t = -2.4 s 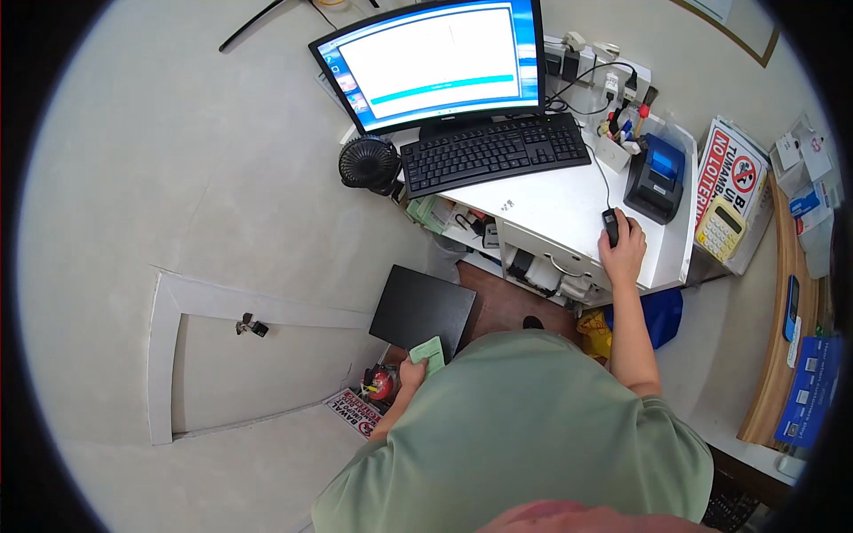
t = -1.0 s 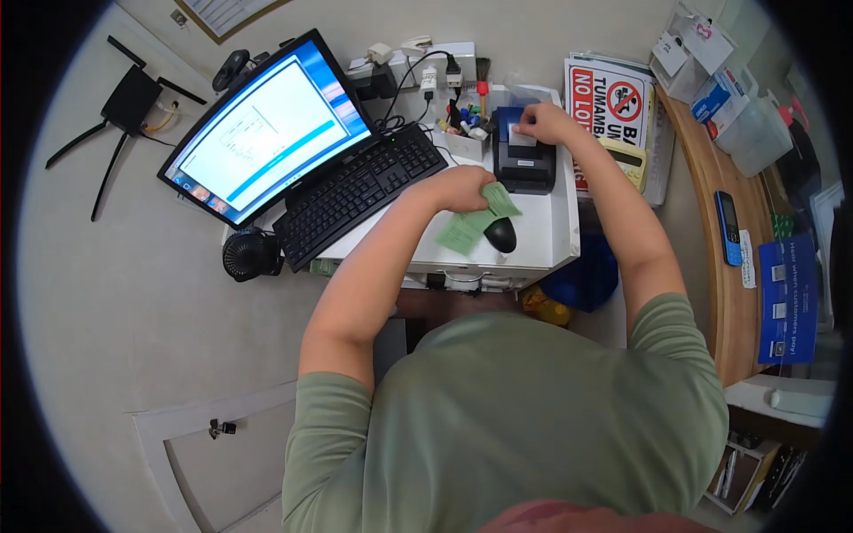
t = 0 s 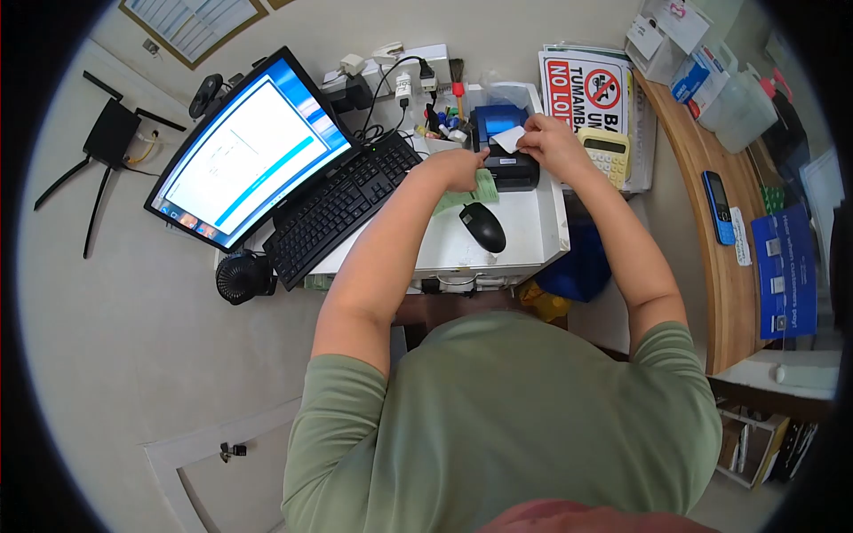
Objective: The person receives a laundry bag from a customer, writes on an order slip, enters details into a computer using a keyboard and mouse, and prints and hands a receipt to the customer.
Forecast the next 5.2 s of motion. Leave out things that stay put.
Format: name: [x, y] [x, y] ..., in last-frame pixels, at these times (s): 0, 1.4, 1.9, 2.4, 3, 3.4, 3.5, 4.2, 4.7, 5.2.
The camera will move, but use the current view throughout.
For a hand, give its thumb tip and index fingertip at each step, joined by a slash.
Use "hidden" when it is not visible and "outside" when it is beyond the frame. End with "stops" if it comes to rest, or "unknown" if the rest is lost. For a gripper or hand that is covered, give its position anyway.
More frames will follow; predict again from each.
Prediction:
green order slip: [473, 192] [364, 339] [355, 368] [353, 358] [346, 356] [340, 373] [338, 376] [338, 379] [354, 357] [371, 332]
white printed receipt: [509, 139] [375, 326] [362, 355] [361, 346] [354, 347] [347, 361] [346, 365] [346, 368] [363, 348] [383, 324]
left hand: [468, 189]/[477, 173] [365, 322]/[362, 318] [351, 354]/[350, 350] [352, 347]/[352, 344] [347, 349]/[348, 347] [339, 364]/[340, 362] [337, 368]/[338, 367] [336, 371]/[336, 369] [353, 349]/[353, 349] [374, 327]/[371, 327]
right hand: [525, 151]/[522, 147] [462, 235]/[462, 211] [466, 234]/[462, 214] [467, 235]/[464, 205] [469, 234]/[464, 207] [469, 235]/[463, 213] [469, 236]/[462, 215] [468, 237]/[461, 215] [470, 237]/[467, 208] [468, 236]/[466, 210]

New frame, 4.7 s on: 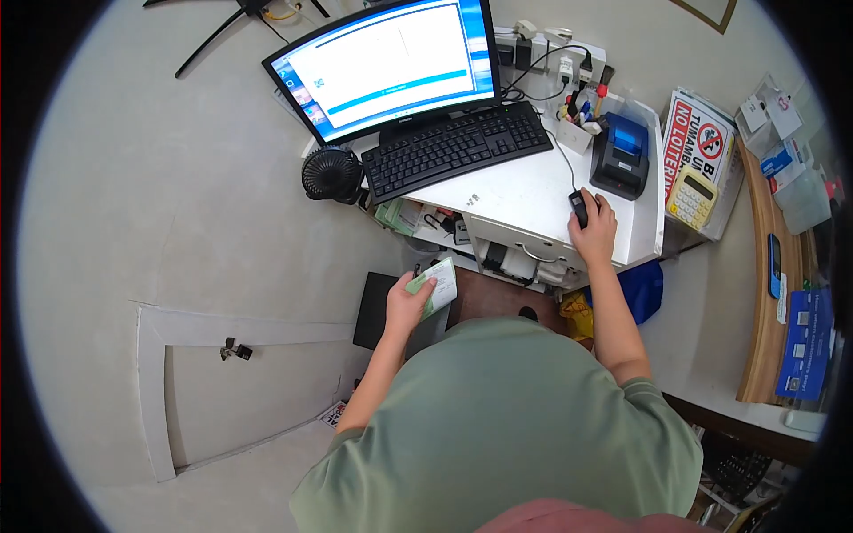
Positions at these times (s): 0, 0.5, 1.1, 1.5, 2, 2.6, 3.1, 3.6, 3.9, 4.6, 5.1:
green order slip: [429, 289] [459, 269] [482, 260] [494, 247] [591, 200] [581, 193] [575, 193] [563, 185] [622, 238] [725, 527] [767, 458]
white printed receipt: [443, 282] [474, 265] [495, 258] [505, 248] [578, 210] [574, 198] [567, 195] [557, 186] [617, 240] [722, 530] [765, 457]
white printed receipt: hidden hidden hidden [634, 142] [625, 140] [629, 137] [628, 148] [644, 172] [669, 346] [739, 529] [779, 459]
left hand: [433, 280]/[430, 281] [467, 264]/[460, 265] [487, 254]/[479, 253] [498, 241]/[488, 234] [589, 206]/[610, 159] [583, 179]/[608, 147] [580, 177]/[607, 146] [575, 178]/[604, 147] [625, 232]/[632, 215] [722, 526]/[728, 523] [766, 455]/[770, 451]
right hand: [576, 216]/[585, 190] [576, 216]/[584, 191] [577, 216]/[585, 191] [598, 194]/[608, 173] [623, 137]/[626, 125] [630, 146]/[630, 131] [635, 158]/[634, 153] [641, 192]/[642, 192] [654, 356]/[659, 347] [735, 527]/[737, 527] [776, 464]/[777, 463]

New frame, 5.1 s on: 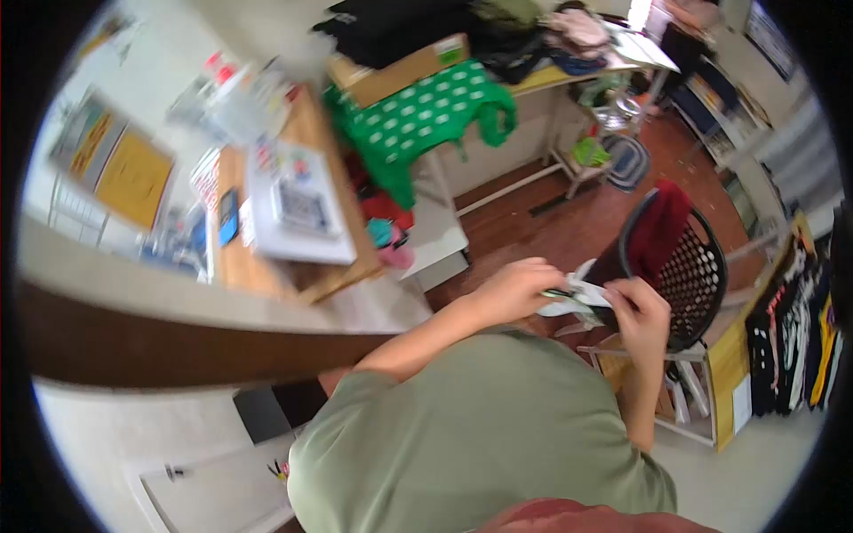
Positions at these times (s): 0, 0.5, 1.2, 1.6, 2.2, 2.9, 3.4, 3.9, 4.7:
green order slip: [573, 305] [556, 228] [588, 59] [559, 24] outside [641, 3] [685, 41] stops
white printed receipt: [560, 309] [557, 217] [591, 63] [563, 28] outside [641, 4] [685, 41] stops
white printed receipt: [589, 290] [600, 181] [665, 172] [663, 155] [696, 53] [658, 33] [657, 28] [656, 30] [648, 33]
left hand: [559, 304]/[562, 292] [544, 232]/[545, 224] [584, 48]/[573, 41] [548, 3]/[533, 3] outside outside [680, 29]/[674, 28] [682, 32]/[678, 31] [675, 32]/[669, 32]
right hand: [611, 296]/[613, 291] [597, 186]/[599, 182] [664, 176]/[665, 174] [665, 163]/[668, 161] [696, 53]/[696, 56] [661, 32]/[655, 31] [660, 27]/[654, 26] [660, 30]/[653, 29] [655, 35]/[651, 35]

